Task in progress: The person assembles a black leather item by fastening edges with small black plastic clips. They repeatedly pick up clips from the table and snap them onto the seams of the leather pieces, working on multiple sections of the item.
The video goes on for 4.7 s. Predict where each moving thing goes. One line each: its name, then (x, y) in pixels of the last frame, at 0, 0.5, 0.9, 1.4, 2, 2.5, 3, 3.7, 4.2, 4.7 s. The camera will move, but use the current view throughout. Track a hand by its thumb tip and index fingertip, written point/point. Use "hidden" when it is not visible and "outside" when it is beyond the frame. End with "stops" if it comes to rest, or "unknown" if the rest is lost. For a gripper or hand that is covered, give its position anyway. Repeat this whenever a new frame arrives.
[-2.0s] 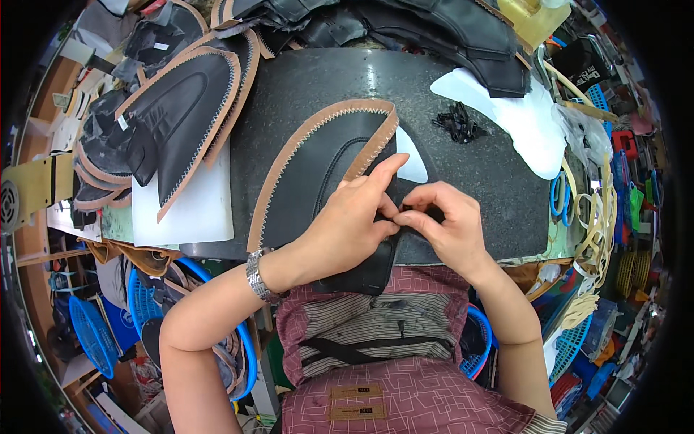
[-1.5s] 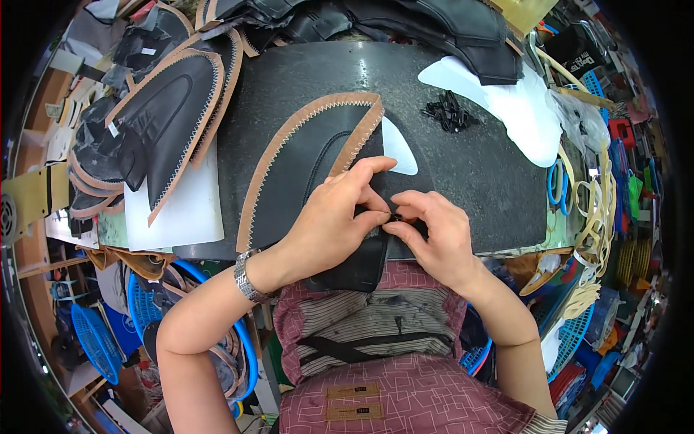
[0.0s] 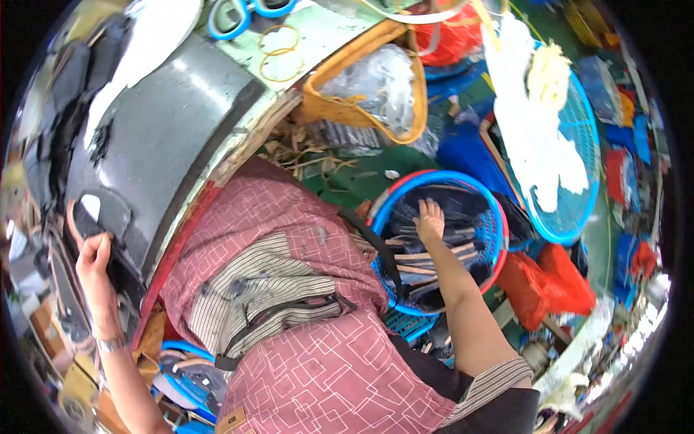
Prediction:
black leather shoe vamp with tan trim: (103, 226) (99, 228) (85, 226) (91, 223) (90, 232) stops
stack of fur-lined black leather heel pieces: (445, 217) (445, 217) (445, 217) (425, 207) (72, 196) (187, 301) (173, 290) hidden hidden hidden
pile of assembled black leather boot uppers: (67, 109) (67, 109) (67, 109) (67, 109) (67, 109) (67, 109) (67, 109) (67, 109) (72, 110) (81, 103)
left hand: (105, 237)/(109, 236) (101, 241)/(104, 238) (88, 233)/(91, 230) (85, 226)/(88, 222) (123, 322)/(59, 228) (229, 310)/(237, 297) (216, 321)/(211, 302) (82, 251)/(65, 223) (78, 108)/(67, 78) (77, 109)/(62, 80)
right hand: (416, 224)/(422, 201) (420, 225)/(428, 195) (417, 216)/(414, 191) (437, 205)/(433, 188) (117, 153)/outside (76, 122)/(76, 118) (105, 128)/(102, 126) (105, 138)/(123, 113) (101, 92)/(92, 92) (99, 119)/(94, 118)

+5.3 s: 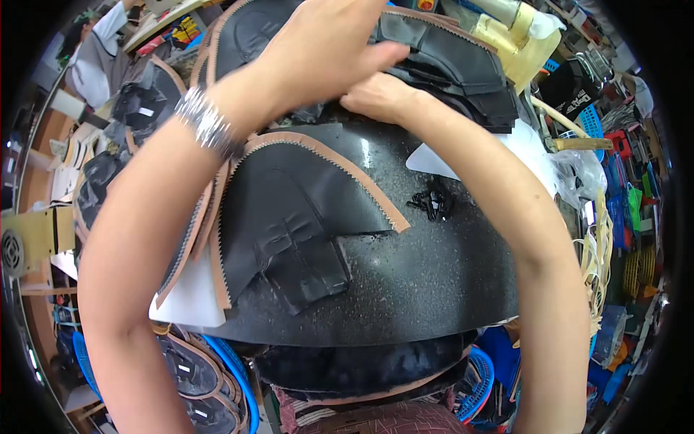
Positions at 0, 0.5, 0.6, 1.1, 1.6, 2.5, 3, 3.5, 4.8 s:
black leather shoe vamp with tan trim: (287, 212) (287, 212) (287, 212) (287, 212) (287, 212) (287, 212) (287, 212) (287, 212) (264, 207)
stack of fur-lined black leather heel pieces: (363, 367) (376, 373) (372, 376) (373, 398) (378, 400) (384, 404) (386, 412) (387, 411) (348, 384)
thin marking pen with blue tip: hidden hidden hidden (430, 378) (430, 380) (443, 352) (423, 372) (422, 371) hidden
pile of assembled black leather boot uppers: (401, 49) (325, 108) stops
left hand: (395, 49)/outside (363, 402)/(375, 366) (361, 411)/(371, 368) (348, 433)/(391, 414) outside/(391, 416) (385, 416)/(390, 375) outside/(397, 405) (384, 432)/(391, 390) (354, 186)/(326, 181)
right hand: (351, 107)/(355, 108) (352, 97)/(357, 93) (365, 104)/(376, 108) (410, 379)/(402, 374) (405, 388)/(401, 386) (437, 351)/(426, 345) (411, 371)/(407, 377) (409, 373)/(405, 376) (342, 241)/(343, 212)

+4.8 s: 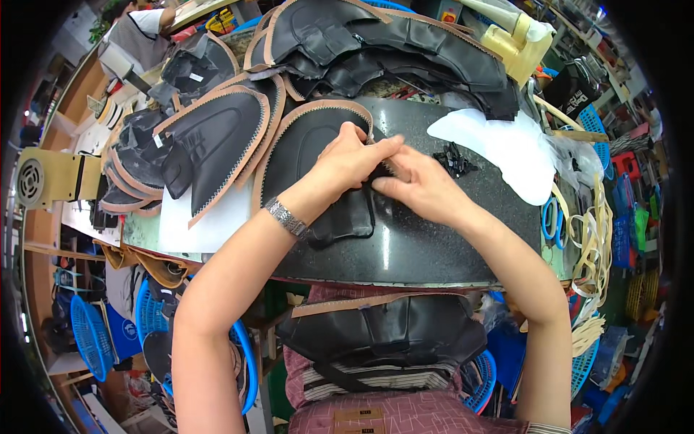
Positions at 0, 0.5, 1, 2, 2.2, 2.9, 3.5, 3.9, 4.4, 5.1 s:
black leather shoe vamp with tan trim: (312, 152) (304, 152) (298, 176) (324, 188) (327, 187) (321, 181) (324, 179) (324, 180) (320, 185) (320, 194)
black leather heel piece with tan trim: hidden hidden hidden (440, 263) (447, 270) (443, 289) (444, 293) (444, 295) (440, 299) (441, 308)
small black zipper slider clip: hidden hidden (374, 178) hidden hidden (381, 223) (383, 228) (384, 231) hidden hidden
left hand: (391, 138)/(365, 141) (359, 184)/(380, 139) (372, 184)/(363, 177) (388, 232)/(385, 228) (383, 236)/(380, 234) (379, 212)/(379, 217) (382, 224)/(376, 225) (381, 226)/(376, 225) (382, 222)/(372, 223) (387, 221)/(377, 221)
right hand: (379, 177)/(380, 161) (372, 175)/(374, 170) (363, 255)/(361, 230) (403, 200)/(409, 159) (393, 211)/(393, 195) (400, 255)/(434, 251) (398, 250)/(413, 246) (397, 249)/(415, 246) (393, 246)/(391, 230) (397, 265)/(390, 248)

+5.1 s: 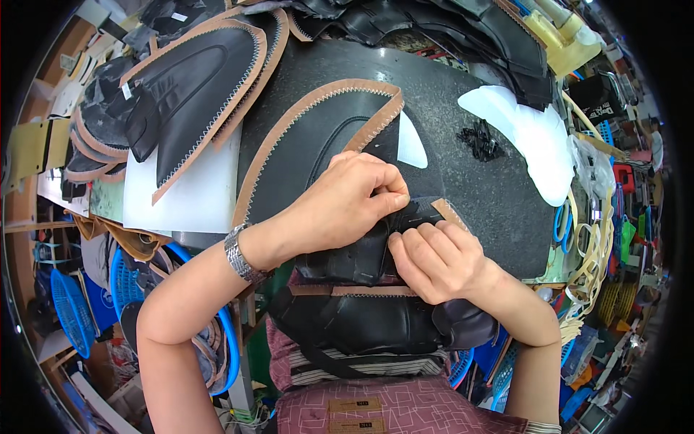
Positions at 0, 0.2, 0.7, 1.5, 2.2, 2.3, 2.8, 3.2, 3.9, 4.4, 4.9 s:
black leather shoe vamp with tan trim: (317, 157) (315, 157) (314, 158) (312, 158) (314, 158) (314, 159) (310, 157) (312, 158) (355, 147) (304, 84) (304, 84)
black leather shoe vamp with tan trim: (193, 89) (193, 89) (193, 89) (193, 89) (193, 89) (193, 89) (193, 89) (193, 89) (178, 70) (314, 136) (349, 154)
black leather heel piece with tan trim: (455, 312) (459, 313) (461, 314) (461, 313) (461, 313) (461, 312) (461, 312) (459, 313) (461, 295) (463, 284) (463, 284)
left hand: (403, 203)/(388, 201) (404, 206)/(387, 203) (405, 205)/(383, 203) (401, 204)/(382, 204) (403, 203)/(381, 203) (403, 203)/(383, 204) (399, 199)/(384, 199) (397, 203)/(382, 200) (241, 117)/(238, 72) (298, 107)/(299, 110) (381, 161)/(384, 155)
right hand: (407, 255)/(403, 237) (414, 242)/(409, 225) (416, 238)/(410, 222) (410, 246)/(401, 229) (416, 234)/(406, 218) (416, 234)/(406, 219) (411, 239)/(403, 224) (406, 252)/(397, 238) (404, 240)/(401, 229) (448, 195)/(414, 180) (411, 221)/(415, 198)

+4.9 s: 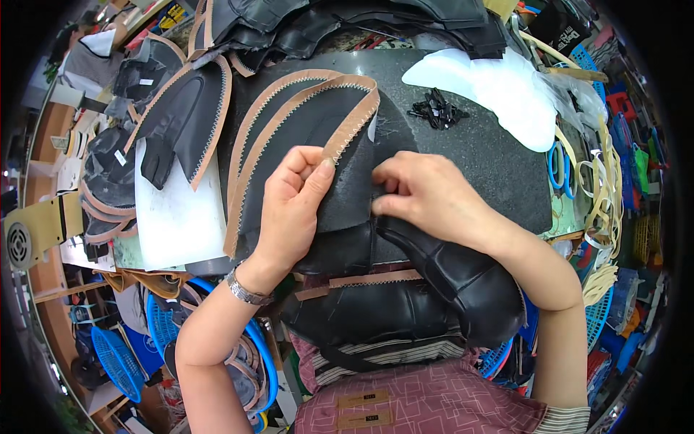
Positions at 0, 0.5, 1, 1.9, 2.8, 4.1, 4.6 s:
black leather shoe vamp with tan trim: (309, 163) (317, 149) (306, 161) (292, 170) (290, 171) (276, 164) (293, 162)
black leather heel piece with tan trim: hidden hidden hidden hidden hidden (407, 284) (475, 261)
small black zipper slider clip: hidden hidden (443, 122) (383, 197) (382, 194) hidden hidden
left hand: (332, 161)/(335, 155) (366, 224)/(380, 188) (372, 212)/(360, 206) (377, 205)/(372, 201) (379, 205)/(372, 202) (372, 209)/(376, 203) (367, 235)/(370, 226)
right hand: (383, 207)/(383, 184) (390, 206)/(393, 195) (452, 131)/(451, 125) (398, 197)/(365, 123) (400, 193)/(369, 111) (392, 277)/(380, 235) (451, 235)/(450, 166)

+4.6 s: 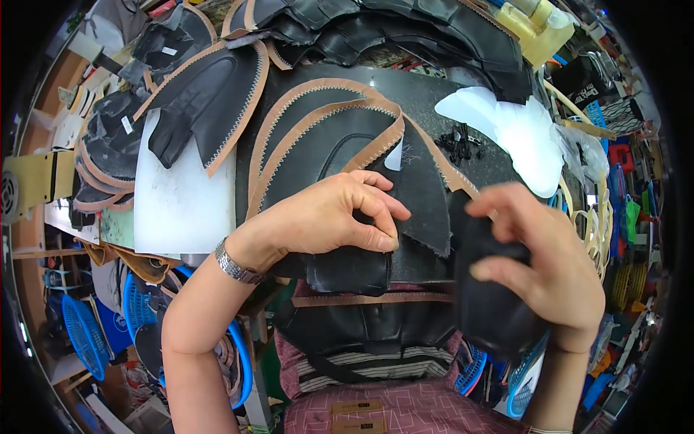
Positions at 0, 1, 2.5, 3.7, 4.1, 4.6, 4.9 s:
black leather shoe vamp with tan trim: (331, 168) (336, 163) (328, 169) (327, 173) (342, 148) (355, 178) (346, 166)
black leather heel piece with tan trim: (493, 293) (466, 289) (463, 303) (443, 282) (485, 242) (483, 243) (490, 246)
small black zipper slider clip: hidden (402, 221) hidden (413, 206) (401, 164) (403, 222) (400, 220)
left hand: (387, 254)/(390, 245) (398, 213)/(399, 212) (399, 218)/(392, 218) (401, 210)/(396, 202) (394, 170)/(388, 160) (370, 245)/(392, 237) (372, 247)/(384, 249)
right hand: (474, 267)/(486, 205) (425, 265)/(431, 253) (414, 251)/(409, 239) (462, 285)/(480, 242) (486, 205)/(477, 194) (470, 187)/(455, 184) (470, 182)/(456, 193)

